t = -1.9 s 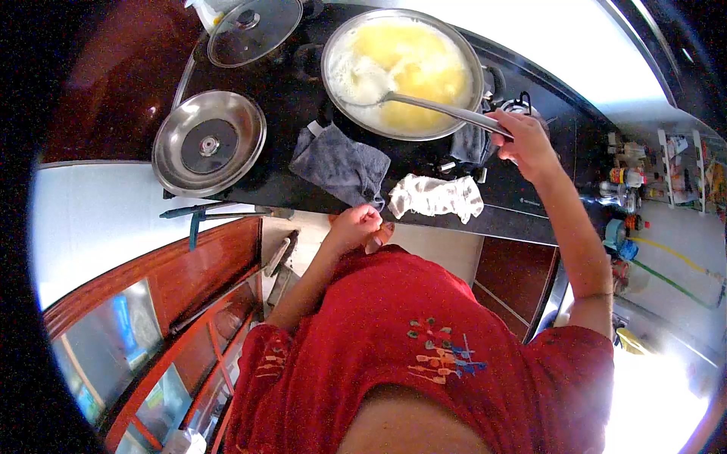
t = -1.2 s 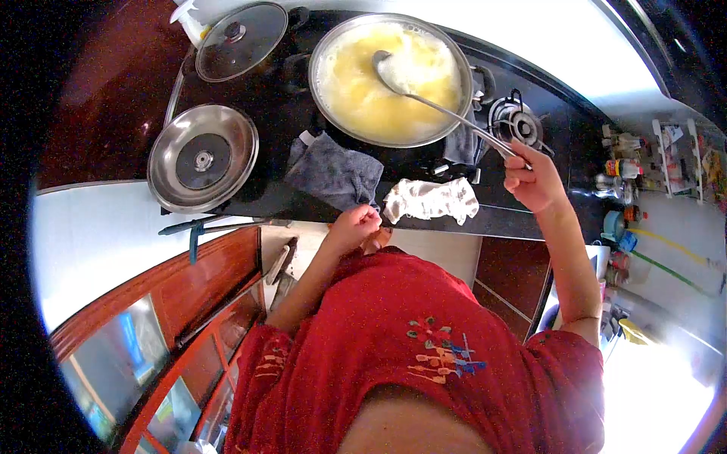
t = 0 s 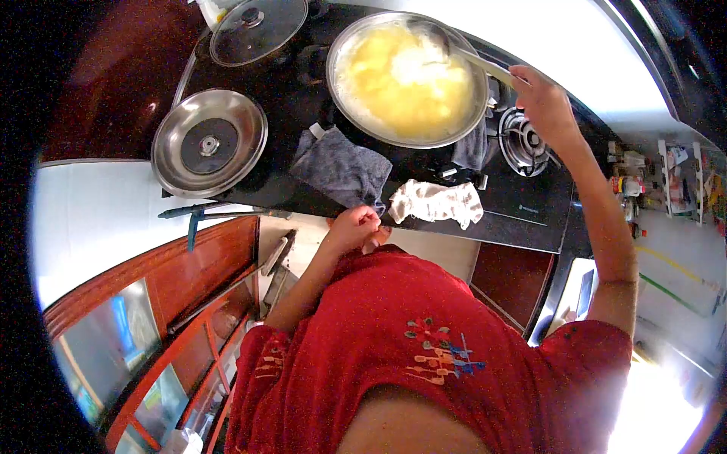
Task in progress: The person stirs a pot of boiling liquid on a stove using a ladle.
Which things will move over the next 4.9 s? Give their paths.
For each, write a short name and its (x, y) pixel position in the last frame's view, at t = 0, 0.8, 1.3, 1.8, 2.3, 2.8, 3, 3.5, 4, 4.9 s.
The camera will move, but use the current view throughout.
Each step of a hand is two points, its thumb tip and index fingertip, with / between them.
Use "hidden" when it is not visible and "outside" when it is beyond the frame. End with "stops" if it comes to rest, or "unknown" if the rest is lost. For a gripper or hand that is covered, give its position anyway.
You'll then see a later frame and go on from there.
metal ladle: (475, 60) (425, 93) (489, 115) (525, 141) (463, 119) (442, 75) (461, 65) (474, 105) (466, 147) (549, 58)
left hand: (378, 222)/(375, 222) (389, 226)/(386, 228) (394, 233)/(391, 234) (375, 206)/(375, 179) (369, 191)/(369, 172) stops
right hand: (512, 82)/(510, 66) (503, 149)/(488, 117) (578, 172)/(567, 147) (598, 191)/(595, 171) (494, 179)/(503, 156) (476, 122)/(482, 105) (494, 115)/(501, 102) (512, 152)/(508, 162) (507, 166)/(502, 175) (588, 134)/(569, 122)

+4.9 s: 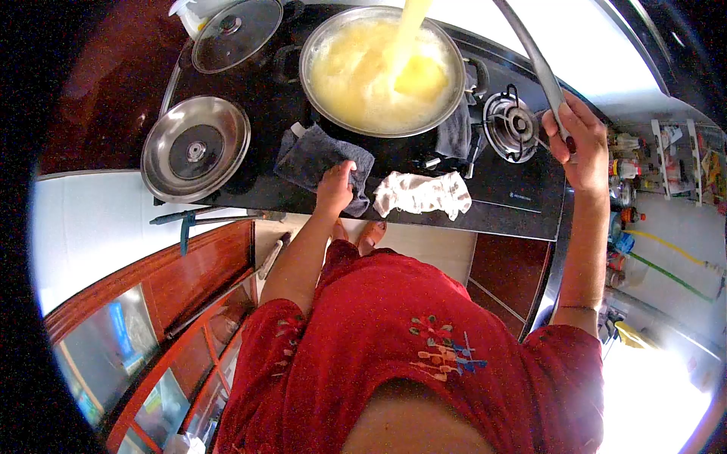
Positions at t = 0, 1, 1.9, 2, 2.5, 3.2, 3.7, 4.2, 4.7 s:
metal ladle: (518, 32) (440, 110) stops
left hand: (348, 183)/(351, 167) (347, 183)/(350, 168) (349, 184)/(352, 167) (349, 183)/(352, 167) (350, 183)/(352, 167) (334, 193)/(332, 160) (336, 198)/(333, 165) (334, 192)/(329, 161) (290, 187)/(302, 157)
right hand: (563, 102)/(544, 93) (474, 164)/(481, 143) (428, 207)/(431, 206) (427, 200)/(431, 200) (420, 197)/(427, 196) (422, 169)/(441, 161) (420, 165)/(440, 157) (423, 165)/(446, 155) (330, 209)/(332, 168)

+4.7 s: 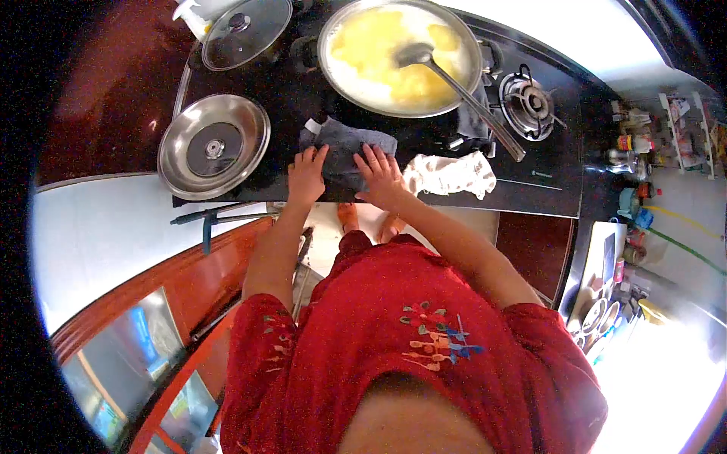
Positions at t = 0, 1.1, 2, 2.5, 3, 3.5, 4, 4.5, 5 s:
white patterned cloth: (450, 175) (450, 175) (438, 174) stops
gray cloth: (475, 115) (475, 115) (475, 115) (475, 115) (475, 115) (470, 101) (477, 94) (469, 112) (476, 105)
left hand: (315, 176)/(325, 145) (332, 171)/(343, 146) (414, 186)/(428, 156) (410, 153)/(407, 136) (414, 192)/(428, 173) (416, 206)/(424, 185) (418, 200)/(426, 181) (411, 198)/(420, 178) (364, 190)/(368, 166)
right hand: (357, 195)/(357, 154) (369, 163)/(383, 136) (442, 179)/(449, 168) (456, 169)/(463, 160) (465, 169)/(467, 156) (445, 122)/(460, 109) (449, 122)/(455, 88) (456, 109)/(463, 83) (465, 132)/(465, 123)

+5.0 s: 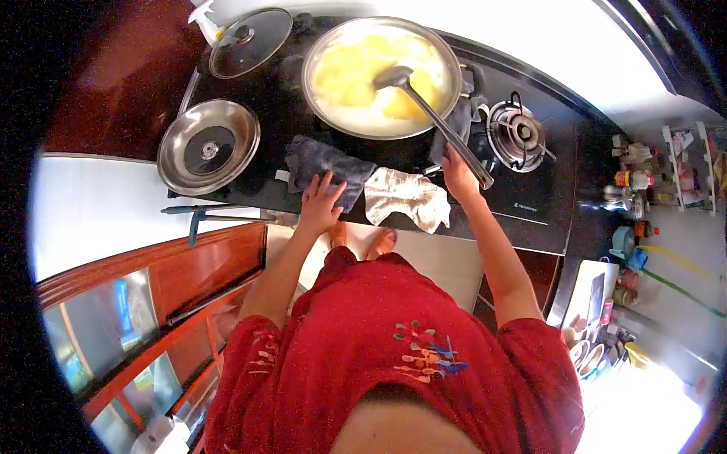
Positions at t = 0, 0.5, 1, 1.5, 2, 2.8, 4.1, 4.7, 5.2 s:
metal ladle: (434, 117) (434, 115) (388, 106) (371, 60) (443, 67) (354, 138) (406, 86) (349, 70) (311, 103)
gray cloth: (453, 131) (429, 148) stops
left hand: (338, 207)/(343, 184) (331, 209)/(338, 185) (323, 205)/(330, 186) (322, 196)/(331, 185) (320, 193)/(330, 183) (315, 205)/(330, 184) stops
right hand: (443, 158)/(445, 149) (497, 163)/(477, 157) (432, 146)/(441, 128) (425, 89)/(432, 72) (490, 92)/(499, 95) (440, 150)/(435, 166) (449, 122)/(459, 109) (398, 119)/(404, 104) (397, 159)/(396, 137)

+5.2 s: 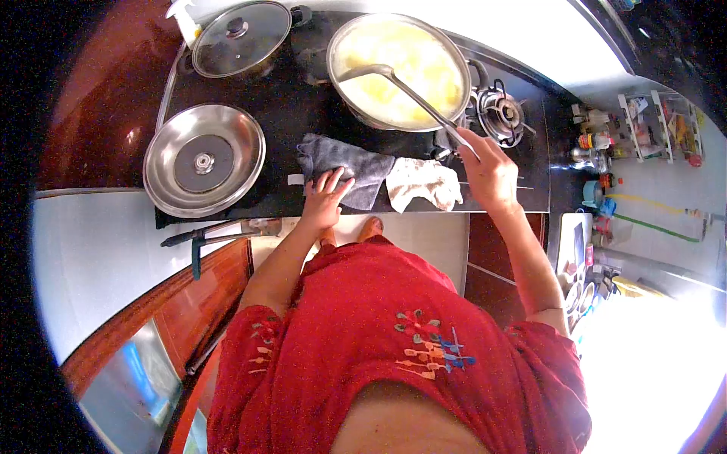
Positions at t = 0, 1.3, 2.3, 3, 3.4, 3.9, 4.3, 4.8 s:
metal ladle: (417, 99) (429, 89) (478, 106) (484, 140) (460, 118) (433, 75) (417, 84) (451, 107)
left hand: (336, 208)/(352, 180) (337, 206)/(353, 180) (335, 208)/(353, 180) (341, 189)/(346, 174) (339, 182)/(339, 169) stops
right hand: (463, 149)/(463, 131) (461, 137)/(466, 118) (515, 147)/(516, 139) (530, 187)/(534, 171) (489, 170)/(496, 153) (457, 119)/(464, 107) (449, 126)/(454, 116) (508, 158)/(511, 144)

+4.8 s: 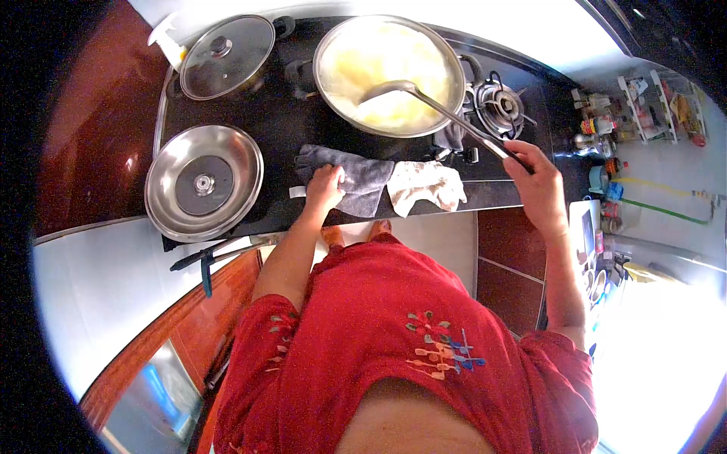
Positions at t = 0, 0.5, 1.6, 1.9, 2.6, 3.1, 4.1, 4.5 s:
metal ladle: (443, 111) (465, 136) (446, 64) (458, 89) (467, 82) (500, 39) (435, 123) (481, 68)
right hand: (507, 161)/(508, 145) (525, 187)/(527, 172) (483, 100)/(487, 97) (493, 117)/(487, 124) (523, 127)/(510, 136) (537, 118)/(537, 104) (506, 150)/(490, 148) (536, 128)/(532, 114)

